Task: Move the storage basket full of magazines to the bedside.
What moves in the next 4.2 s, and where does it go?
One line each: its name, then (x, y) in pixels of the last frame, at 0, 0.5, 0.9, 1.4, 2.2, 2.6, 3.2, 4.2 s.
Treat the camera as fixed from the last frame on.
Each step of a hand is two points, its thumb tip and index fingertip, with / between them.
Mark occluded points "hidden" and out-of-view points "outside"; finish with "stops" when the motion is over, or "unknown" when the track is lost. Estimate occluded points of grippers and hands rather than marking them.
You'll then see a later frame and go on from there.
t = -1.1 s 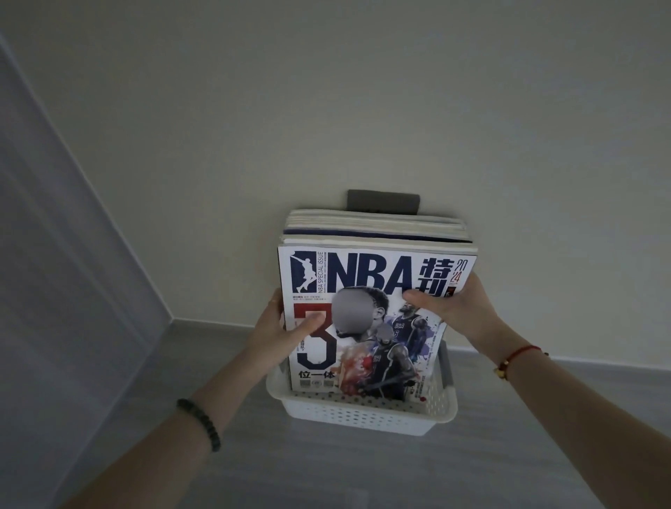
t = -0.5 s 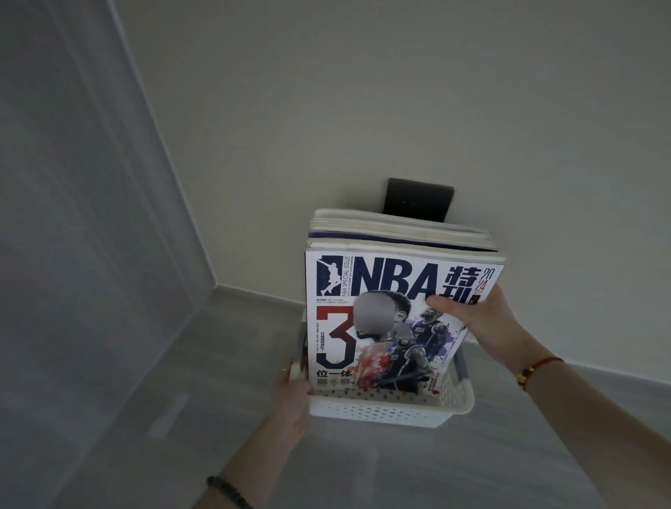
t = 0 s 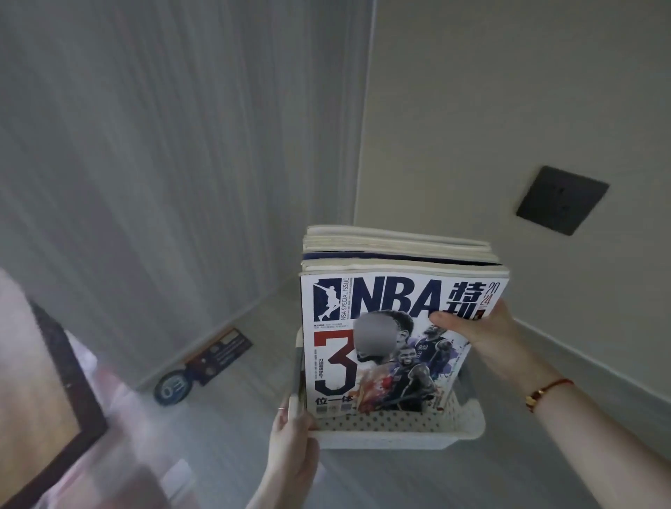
white perforated plastic basket: (386, 411) (242, 409) (227, 370) (235, 364) stops
stack of NBA magazines: (396, 323) (214, 323) (189, 293) (186, 293) (186, 277) (156, 267) (156, 283) (187, 282)
left hand: (317, 431)/(317, 387) (187, 466)/(164, 412) (181, 431)/(150, 391) (141, 361)/(76, 326) (169, 319)/(125, 300) (83, 267)/(31, 239) (89, 320)/(29, 279) (85, 302)/(123, 299)
right hand: (428, 323)/(441, 294) (246, 307)/(254, 276) (220, 271)/(222, 241) (213, 268)/(217, 249) (215, 258)/(222, 239) (221, 180)/(231, 186) (255, 181)/(277, 173) (250, 195)/(232, 216)

